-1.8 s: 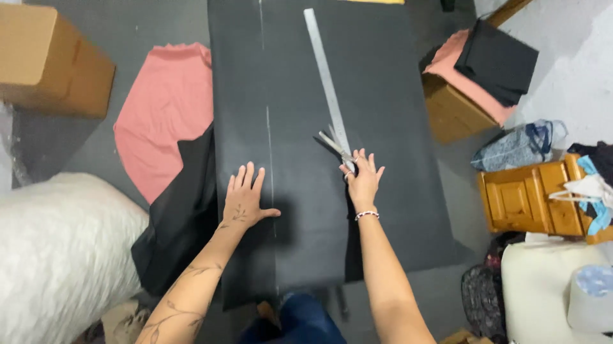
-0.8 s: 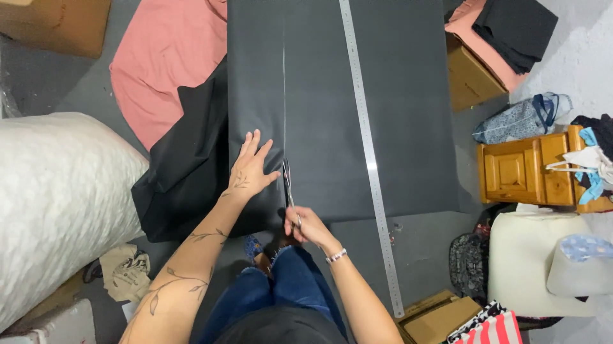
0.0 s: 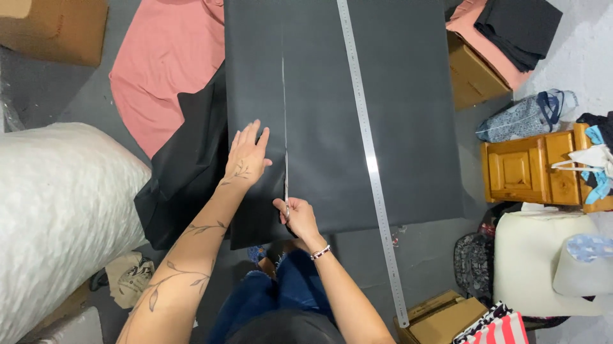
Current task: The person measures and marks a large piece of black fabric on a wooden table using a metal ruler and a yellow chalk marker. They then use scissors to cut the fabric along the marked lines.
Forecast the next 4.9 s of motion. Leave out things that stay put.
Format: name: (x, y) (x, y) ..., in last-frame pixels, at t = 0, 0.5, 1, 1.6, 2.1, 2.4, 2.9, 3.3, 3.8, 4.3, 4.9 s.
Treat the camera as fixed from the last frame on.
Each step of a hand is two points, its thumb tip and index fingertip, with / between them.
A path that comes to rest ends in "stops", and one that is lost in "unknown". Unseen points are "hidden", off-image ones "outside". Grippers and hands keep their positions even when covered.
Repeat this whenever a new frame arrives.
metal scissors: (286, 187) (287, 177) (287, 166) (287, 155) (288, 140) (289, 125) (288, 114) (286, 106) (285, 92) (284, 77) (284, 58)
left hand: (270, 162)/(266, 132) (273, 157)/(266, 129) (273, 141)/(265, 121) (263, 119)/(262, 102) (256, 114)/(258, 96) (261, 108)/(266, 88) (260, 107)/(264, 87) (258, 106)/(262, 83) (260, 92)/(262, 78) (261, 77)/(262, 55) (259, 67)/(260, 42)
right hand: (272, 199)/(284, 219) (272, 188)/(283, 208) (272, 176)/(283, 198) (273, 164)/(284, 184) (273, 150)/(284, 173) (274, 136)/(285, 157) (274, 127)/(284, 149) (271, 118)/(282, 137) (270, 104)/(283, 124) (270, 89)/(281, 110) (269, 69)/(280, 91)

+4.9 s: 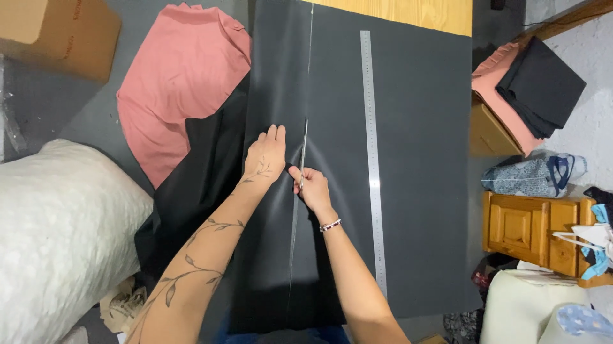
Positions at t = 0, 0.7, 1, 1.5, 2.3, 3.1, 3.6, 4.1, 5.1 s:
metal scissors: (304, 157) (303, 142) (306, 136) (306, 123) (307, 102) (308, 81) (309, 71) (310, 61) (312, 41)
left hand: (277, 154)/(280, 130) (280, 131)/(278, 119) (279, 125)/(280, 109) (278, 117)/(282, 89) (281, 107)/(280, 89) (281, 103)/(282, 91) stops
right hand: (287, 168)/(296, 189) (289, 154)/(297, 174) (290, 146)/(298, 167) (292, 134)/(299, 155) (291, 109)/(298, 132) (294, 89)/(300, 112) (294, 77)/(300, 103) (296, 67)/(302, 91) (299, 46)/(304, 71)

